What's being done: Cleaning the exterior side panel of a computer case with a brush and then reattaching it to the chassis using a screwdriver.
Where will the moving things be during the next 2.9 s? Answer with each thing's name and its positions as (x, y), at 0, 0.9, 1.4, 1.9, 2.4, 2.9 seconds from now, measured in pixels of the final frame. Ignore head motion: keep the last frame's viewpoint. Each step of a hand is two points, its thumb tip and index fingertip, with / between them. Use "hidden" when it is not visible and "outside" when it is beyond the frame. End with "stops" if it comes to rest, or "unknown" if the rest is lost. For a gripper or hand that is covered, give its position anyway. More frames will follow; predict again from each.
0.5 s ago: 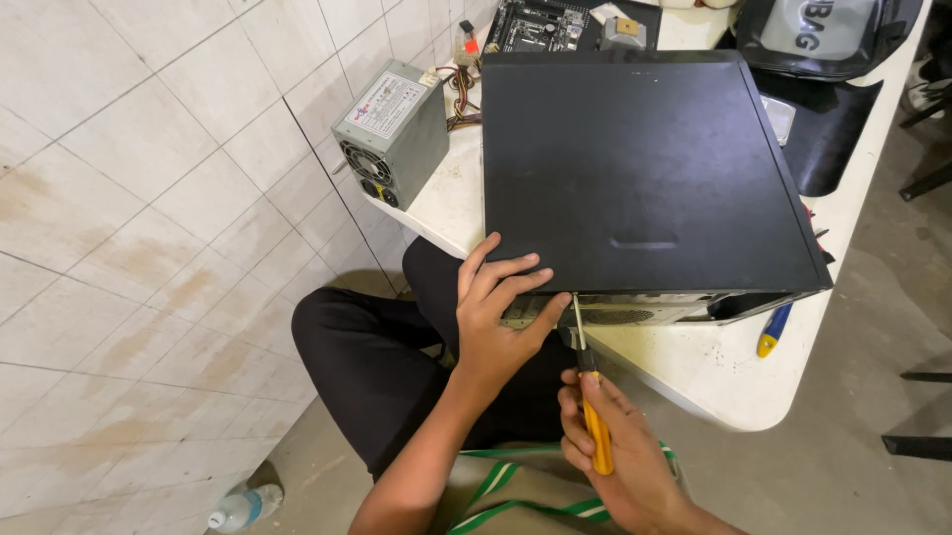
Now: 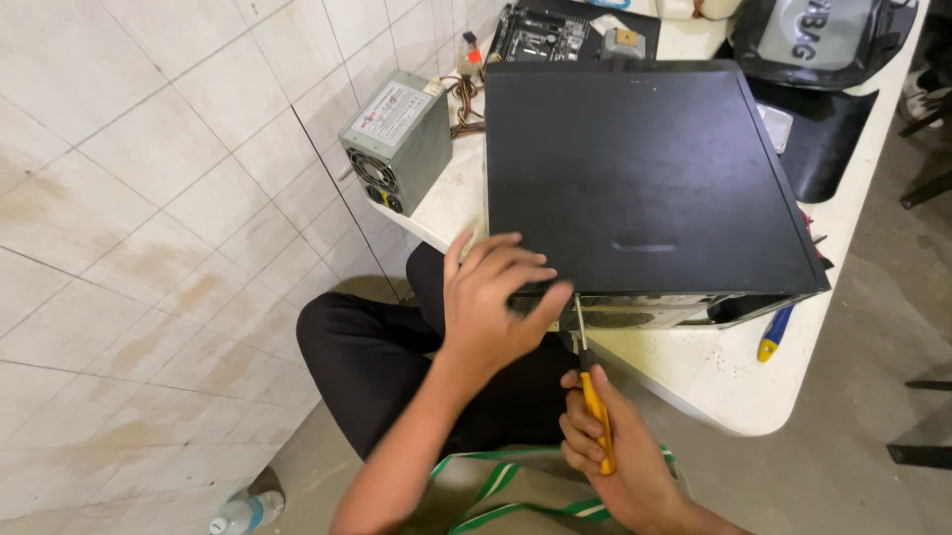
yellow and black screwdriver: (591, 386) (586, 380) (595, 376) (596, 377) (702, 457) (784, 150)
left hand: (575, 280)/(554, 278) (611, 221)/(616, 180) (613, 218)/(617, 177) (613, 221)/(617, 178) (561, 174)/(552, 134) (483, 145)/(518, 155)
right hand: (599, 366)/(564, 385) (596, 353)/(581, 385) (601, 347)/(598, 379) (600, 346)/(578, 366) (695, 446)/(680, 425) (791, 110)/(766, 153)

